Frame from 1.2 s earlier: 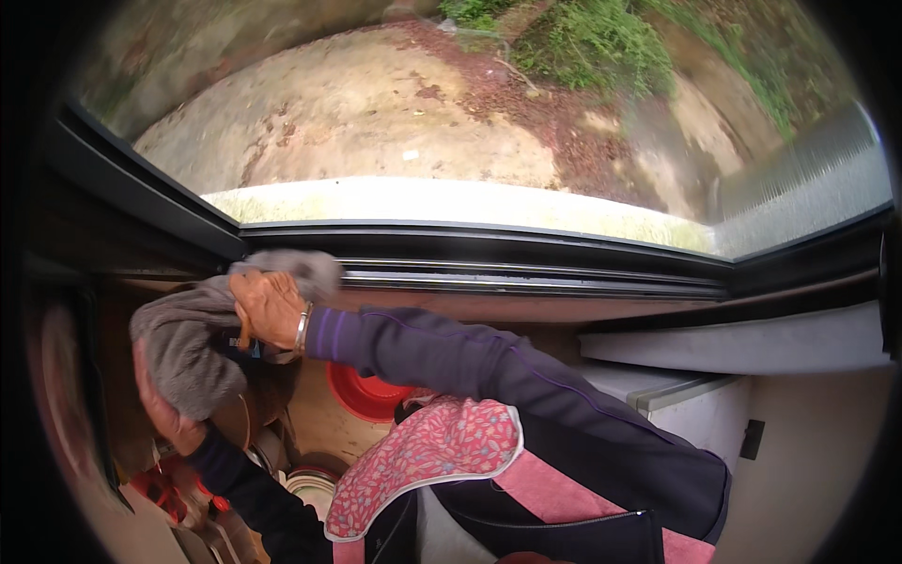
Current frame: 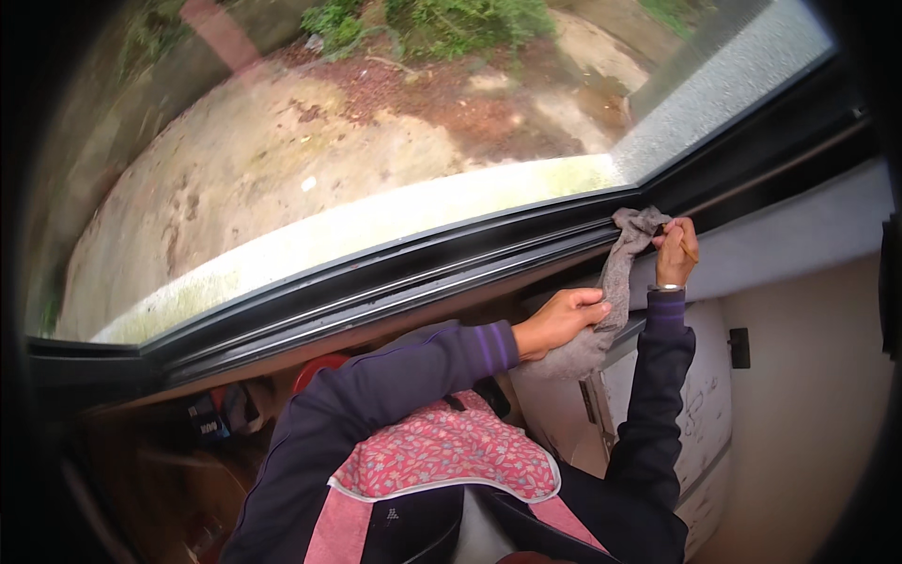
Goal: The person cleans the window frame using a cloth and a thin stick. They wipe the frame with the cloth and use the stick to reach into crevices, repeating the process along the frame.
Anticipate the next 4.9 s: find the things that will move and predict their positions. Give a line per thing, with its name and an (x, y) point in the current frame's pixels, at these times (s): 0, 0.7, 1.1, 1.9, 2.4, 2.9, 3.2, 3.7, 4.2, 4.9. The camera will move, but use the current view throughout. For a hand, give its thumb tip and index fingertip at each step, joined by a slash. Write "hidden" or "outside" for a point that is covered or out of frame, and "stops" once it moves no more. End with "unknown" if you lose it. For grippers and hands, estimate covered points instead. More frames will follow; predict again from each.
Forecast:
gray cloth: (609, 293) (483, 318) (203, 407) (219, 413) (241, 383) (250, 375) (209, 419) (189, 409) (228, 414) (204, 390)
thin wooden stick: hidden (544, 251) (252, 333) (276, 333) (270, 348) (276, 335) (202, 361) hidden hidden hidden
left hand: (611, 307)/(598, 323) (440, 319)/(452, 326) (163, 415)/(168, 398) (209, 429)/(214, 414) (265, 381)/(273, 385) (259, 356)/(270, 362) (204, 411)/(206, 398) (216, 446)/(202, 380) (264, 467)/(238, 384) (194, 387)/(186, 370)
right hand: (676, 224)/(667, 228) (553, 236)/(559, 238) (274, 324)/(269, 323) (262, 333)/(256, 316) (303, 345)/(283, 338) (327, 322)/(285, 321) (242, 356)/(213, 354) (245, 383)/(240, 377) (346, 318)/(337, 317) (211, 352)/(195, 345)

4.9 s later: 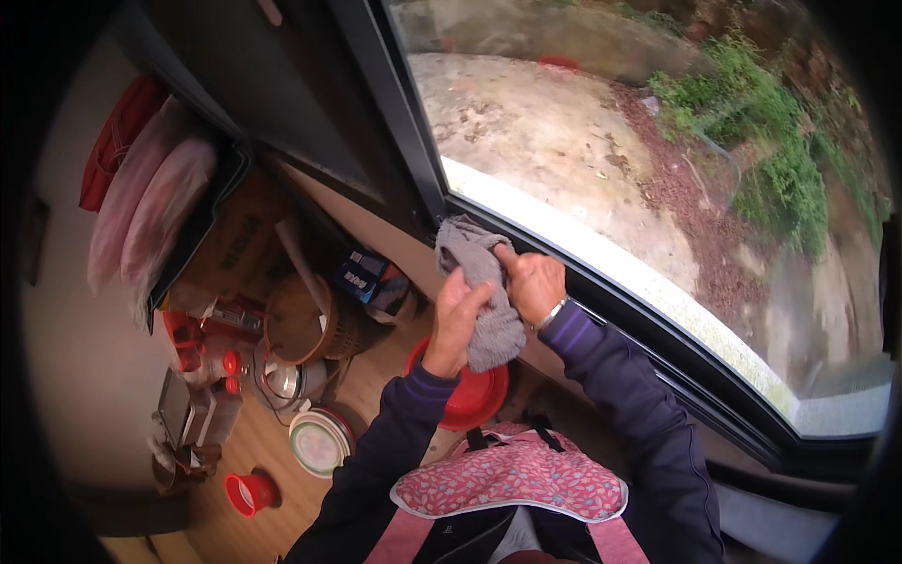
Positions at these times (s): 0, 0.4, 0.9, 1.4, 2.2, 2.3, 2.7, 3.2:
gray cloth: (482, 289) (514, 312) (613, 336) (338, 349) (422, 338) (428, 342) (456, 368) (460, 356)
thin wooden stick: hidden hidden hidden (554, 290) (512, 272) (507, 261) (416, 341) (433, 349)
left hand: (495, 284)/(494, 264) (524, 322)/(528, 292) (637, 366)/(641, 316) (241, 399)/(253, 313) (370, 326)/(375, 298) (383, 328)/(390, 302) (430, 330)/(439, 342) (425, 330)/(438, 339)
right hand: (513, 273)/(504, 254) (547, 297)/(542, 281) (624, 322)/(619, 301) (608, 329)/(602, 313) (556, 295)/(544, 282) (560, 291)/(551, 278) (475, 369)/(477, 360) (459, 261)/(449, 243)

